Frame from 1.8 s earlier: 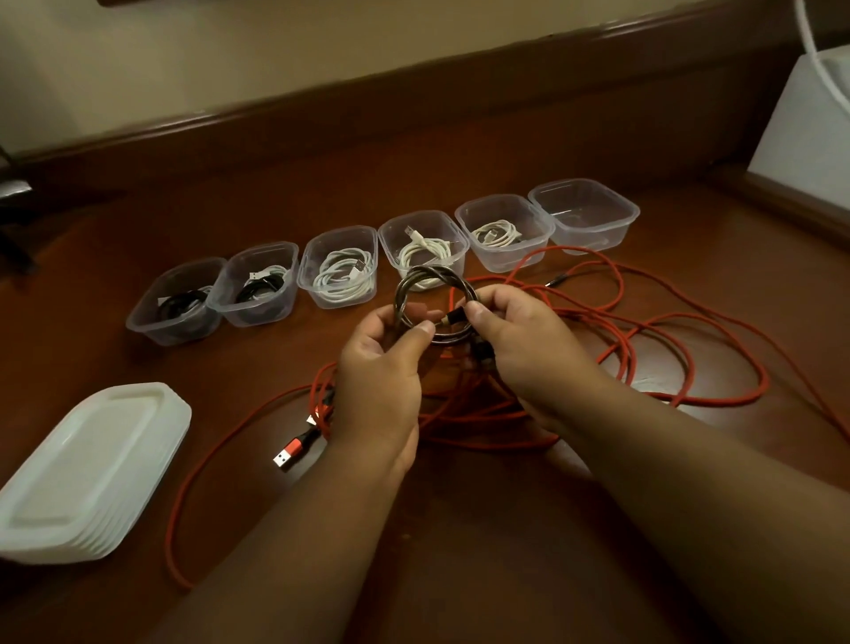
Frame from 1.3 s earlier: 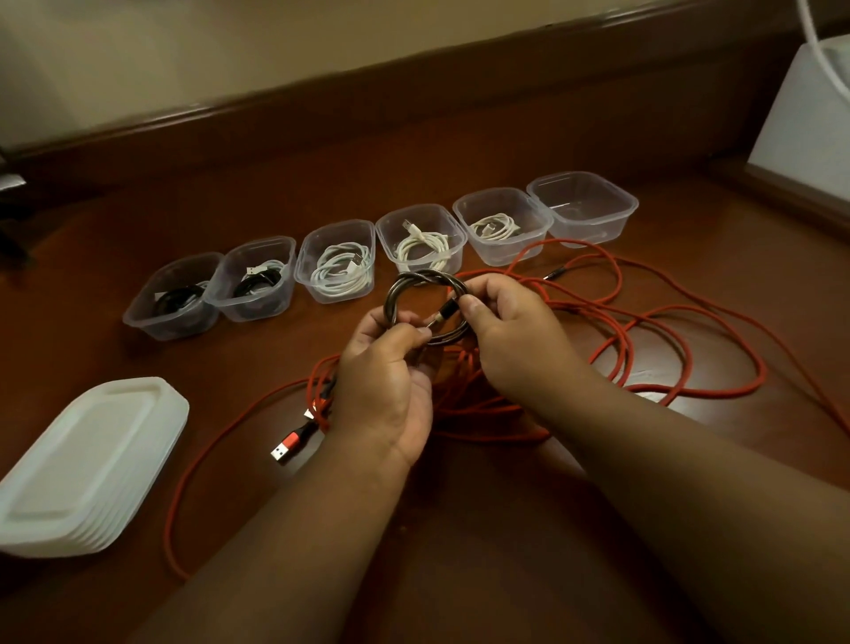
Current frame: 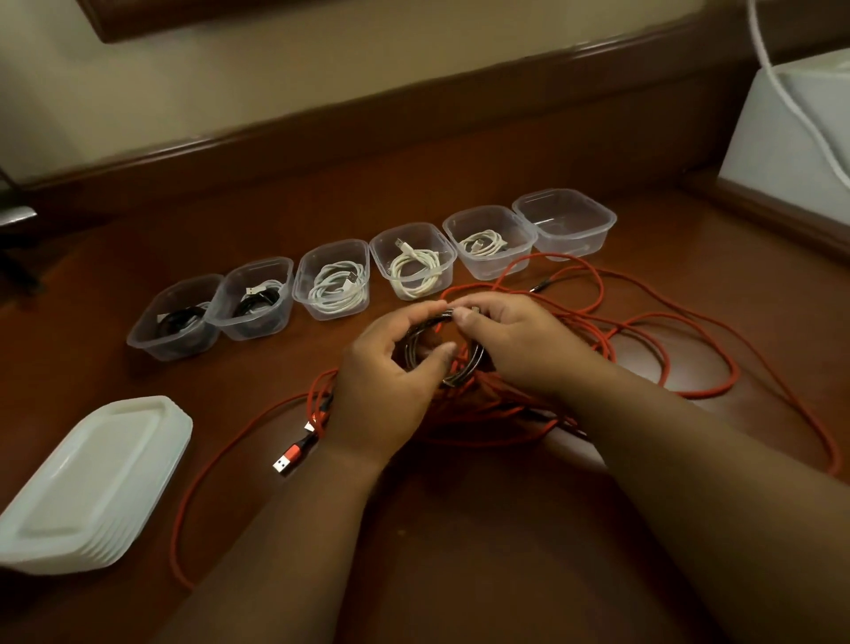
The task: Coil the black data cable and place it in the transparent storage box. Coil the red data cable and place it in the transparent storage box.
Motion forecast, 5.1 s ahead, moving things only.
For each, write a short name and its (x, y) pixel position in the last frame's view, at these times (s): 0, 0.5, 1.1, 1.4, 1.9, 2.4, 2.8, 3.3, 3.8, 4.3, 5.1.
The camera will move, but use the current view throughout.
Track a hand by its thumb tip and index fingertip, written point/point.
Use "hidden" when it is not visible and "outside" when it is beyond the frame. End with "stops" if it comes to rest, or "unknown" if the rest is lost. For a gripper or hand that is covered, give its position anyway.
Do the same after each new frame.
black braided data cable: (444, 348) (457, 328) (514, 204) (489, 233) (488, 244) stops
red data cable: (465, 412) (465, 412) (465, 412) (465, 412) (465, 412) (465, 412) (421, 433) (413, 445) (406, 507) (403, 489) (439, 445)
left hand: (452, 342)/(444, 300) (435, 319)/(439, 290) (486, 265)/(486, 247) (492, 280)/(488, 249) (482, 295)/(470, 287) (326, 468)/(313, 451) (233, 519)/(229, 498) (197, 509)/(200, 487) (251, 461)/(278, 448) (345, 492)/(308, 491) (314, 417)/(316, 426)
right hand: (455, 310)/(436, 320) (476, 296)/(463, 300) (526, 174)/(521, 171) (489, 209)/(491, 212) (501, 219)/(510, 216) (481, 469)/(492, 462) (457, 563)/(465, 518) (450, 572)/(470, 542) (343, 566)/(353, 637) (429, 446)/(413, 543) (468, 598)/(478, 548)

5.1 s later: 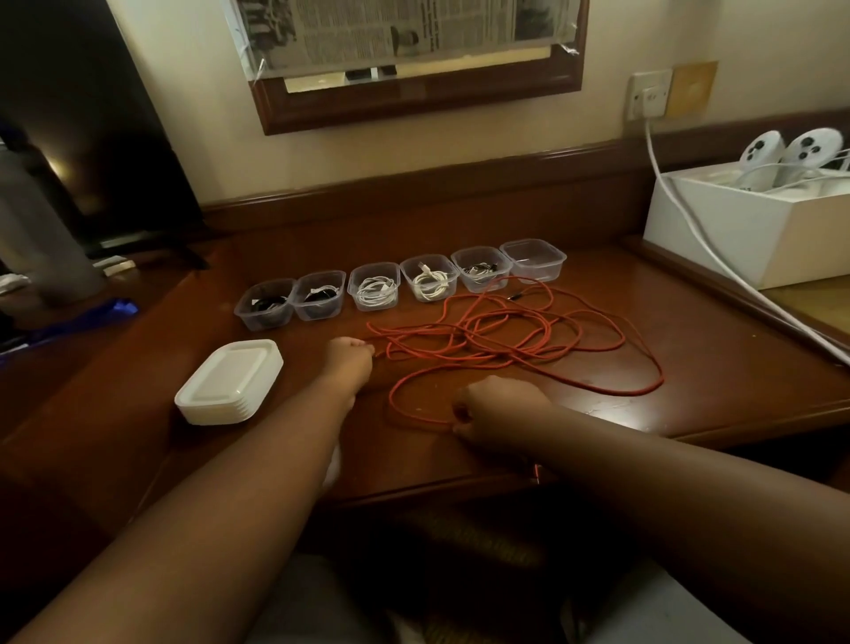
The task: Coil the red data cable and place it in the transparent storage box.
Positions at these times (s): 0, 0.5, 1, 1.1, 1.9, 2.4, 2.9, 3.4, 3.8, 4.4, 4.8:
red data cable: (445, 345) (450, 343) (489, 320) (485, 319) (624, 314) (591, 343) (650, 301) (519, 301) (567, 259) (513, 301) (560, 253)
left hand: (370, 348)/(373, 349) (459, 366)/(460, 358) (520, 360)/(521, 384) (528, 342)/(536, 367) (663, 371)/(637, 373) (652, 365)/(612, 365) (520, 274)/(517, 301) (537, 224)/(549, 216) (518, 356)/(516, 357) (485, 284)/(483, 290) (473, 338)/(480, 353)
right hand: (455, 423)/(462, 410) (488, 351)/(485, 354) (615, 225)/(601, 235) (576, 287)/(581, 290) (708, 244)/(696, 269) (642, 333)/(655, 345) (694, 267)/(679, 288) (509, 315)/(505, 316) (577, 235)/(573, 247) (514, 298)/(518, 317) (584, 210)/(565, 232)

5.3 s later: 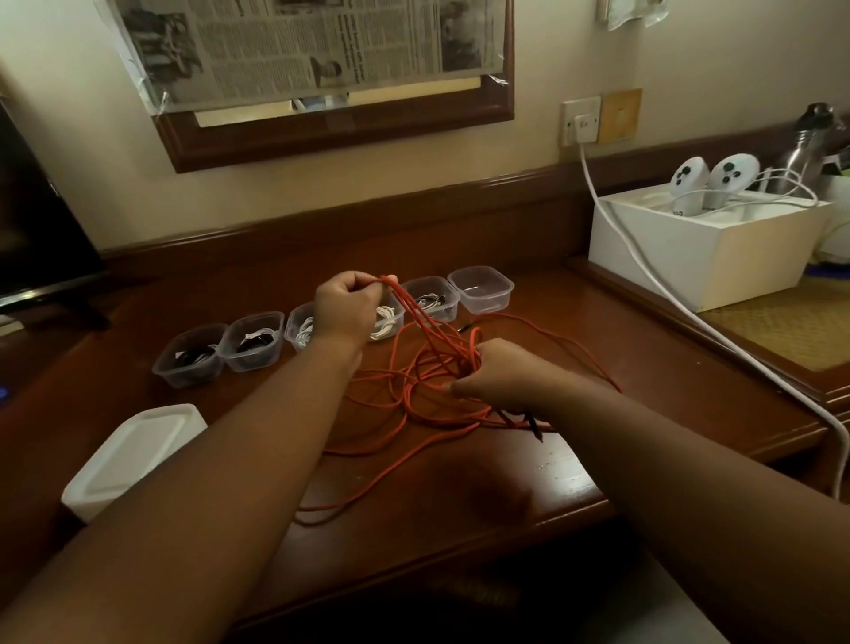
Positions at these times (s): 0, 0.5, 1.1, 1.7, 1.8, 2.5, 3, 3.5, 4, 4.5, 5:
red data cable: (445, 345) (427, 332) (481, 268) (546, 239) (519, 267) (468, 299) (604, 244) (464, 321) (434, 320) (464, 320) (422, 388)
left hand: (384, 284)/(386, 287) (409, 243)/(417, 246) (438, 394)/(446, 395) (459, 460)/(442, 479) (421, 391)/(412, 411) (381, 337)/(389, 302) (486, 406)/(468, 462) (373, 301)/(369, 317) (349, 266)/(371, 275) (411, 424)/(425, 432) (381, 442)/(389, 463)
right hand: (441, 389)/(466, 384) (388, 357)/(387, 354) (470, 258)/(453, 264) (528, 225)/(506, 234) (498, 260)/(487, 271) (448, 318)/(443, 333) (572, 224)/(564, 248) (455, 345)/(456, 355) (408, 335)/(413, 353) (436, 319)/(436, 340) (402, 419)/(390, 430)

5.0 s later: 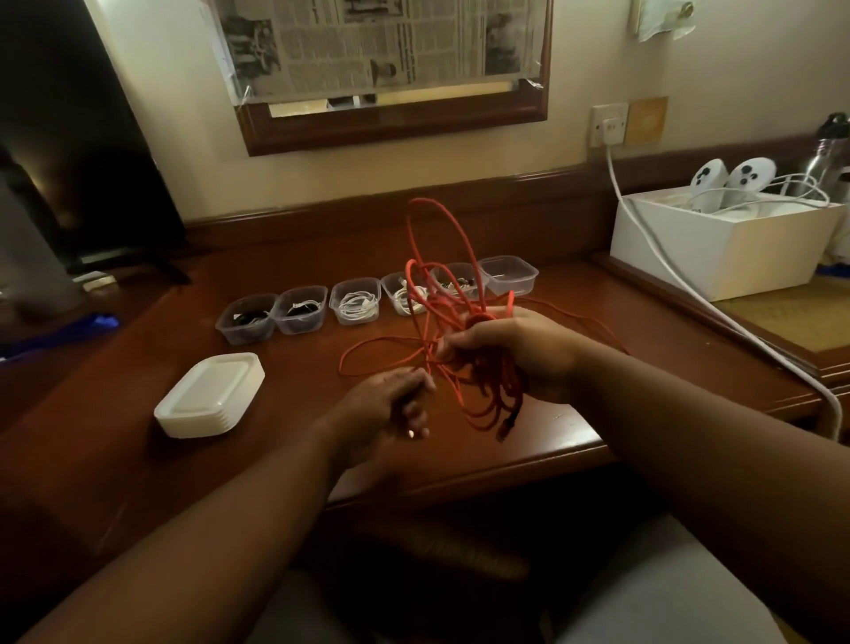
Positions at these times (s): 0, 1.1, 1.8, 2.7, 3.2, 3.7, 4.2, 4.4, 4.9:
red data cable: (465, 325) (476, 352) (487, 315) (459, 339) (454, 346) (471, 319) (488, 269) (466, 317) (481, 283)
left hand: (425, 375)/(431, 391) (470, 331)/(470, 328) (462, 361)/(463, 384) (432, 330)/(433, 348) (438, 324)/(424, 338) (454, 357)/(453, 369) (465, 360)/(486, 375) (452, 355)/(444, 358) (446, 347)/(461, 361)
right hand: (451, 341)/(441, 349) (463, 305)/(429, 321) (454, 324)/(482, 348) (444, 272)/(458, 311) (436, 305)/(449, 367) (423, 327)/(454, 368) (551, 203)/(431, 243) (423, 322)/(455, 371) (534, 221)/(452, 264)

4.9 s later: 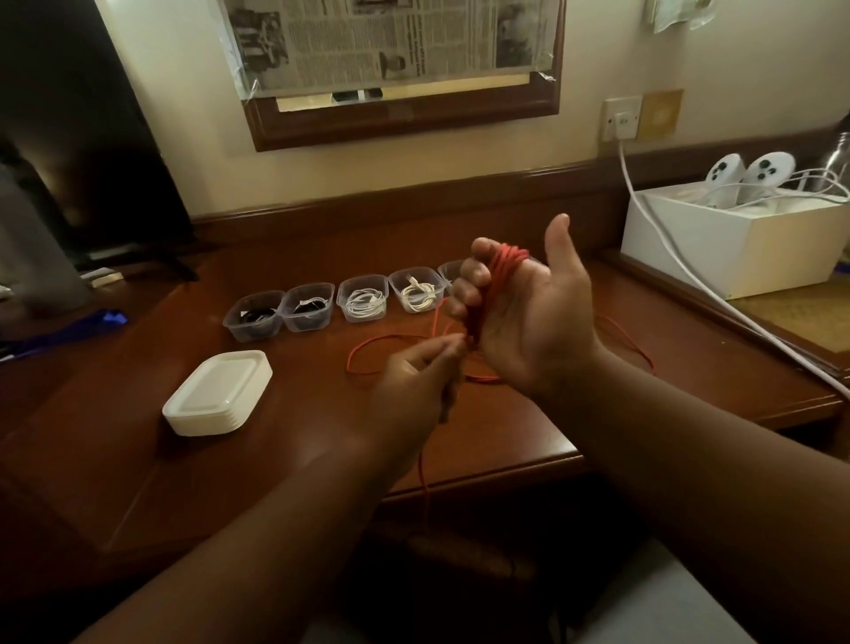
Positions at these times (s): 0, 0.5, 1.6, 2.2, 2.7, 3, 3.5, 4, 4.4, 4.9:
red data cable: (497, 281) (485, 372) (518, 280) (479, 335) (457, 354) (474, 328) (463, 321) (495, 262) (474, 334) (463, 315)
left hand: (459, 346)/(475, 361) (474, 343)/(450, 352) (450, 346)/(467, 382) (426, 327)/(427, 363) (444, 335)/(439, 364) (421, 314)/(431, 330) (449, 336)/(439, 340) (470, 344)/(480, 344) (433, 287)/(430, 319) (474, 367)/(460, 352)
right hand: (553, 217)/(467, 261) (458, 285)/(488, 390) (500, 210)/(495, 238) (447, 271)/(473, 339) (418, 299)/(451, 368) (474, 229)/(453, 310) (426, 284)/(455, 364) (482, 225)/(454, 298) (507, 215)/(463, 334) (438, 266)/(446, 351)

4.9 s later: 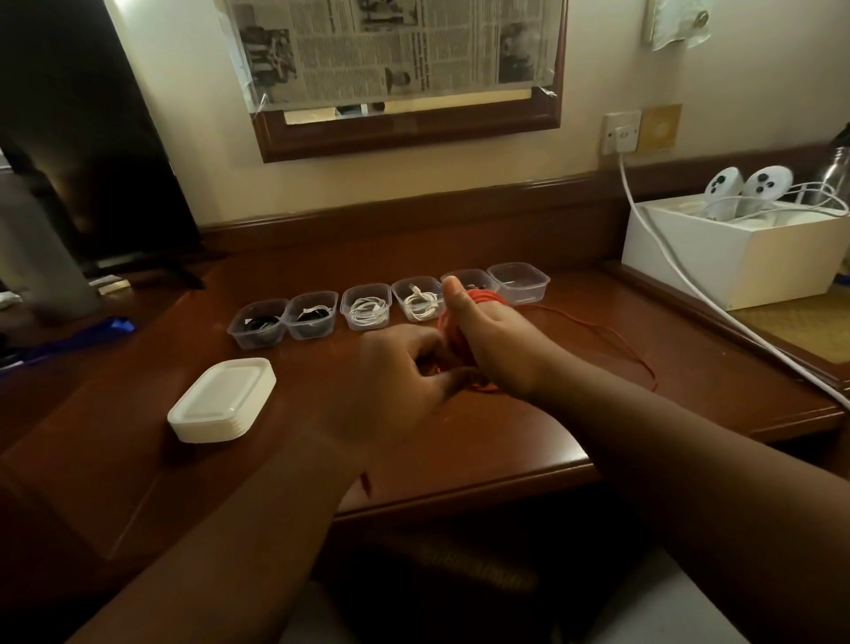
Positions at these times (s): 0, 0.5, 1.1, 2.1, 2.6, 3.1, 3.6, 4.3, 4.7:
red data cable: (467, 325) (458, 373) (443, 351) (421, 331) (438, 319) (442, 316) (438, 326) stops
left hand: (479, 376)/(465, 361) (484, 364)/(462, 351) (457, 311)/(444, 332) (425, 285)/(431, 319) (413, 305)/(422, 295) (435, 311)/(439, 312) (448, 331)/(441, 319) (427, 332)/(422, 315) (415, 322)/(421, 310)
right hand: (444, 277)/(451, 360) (441, 293)/(462, 417) (453, 299)/(417, 336) (420, 315)/(419, 321) (445, 295)/(436, 306) (447, 297)/(439, 304) (436, 311)/(441, 317) (432, 315)/(445, 316) (440, 310)/(450, 316)

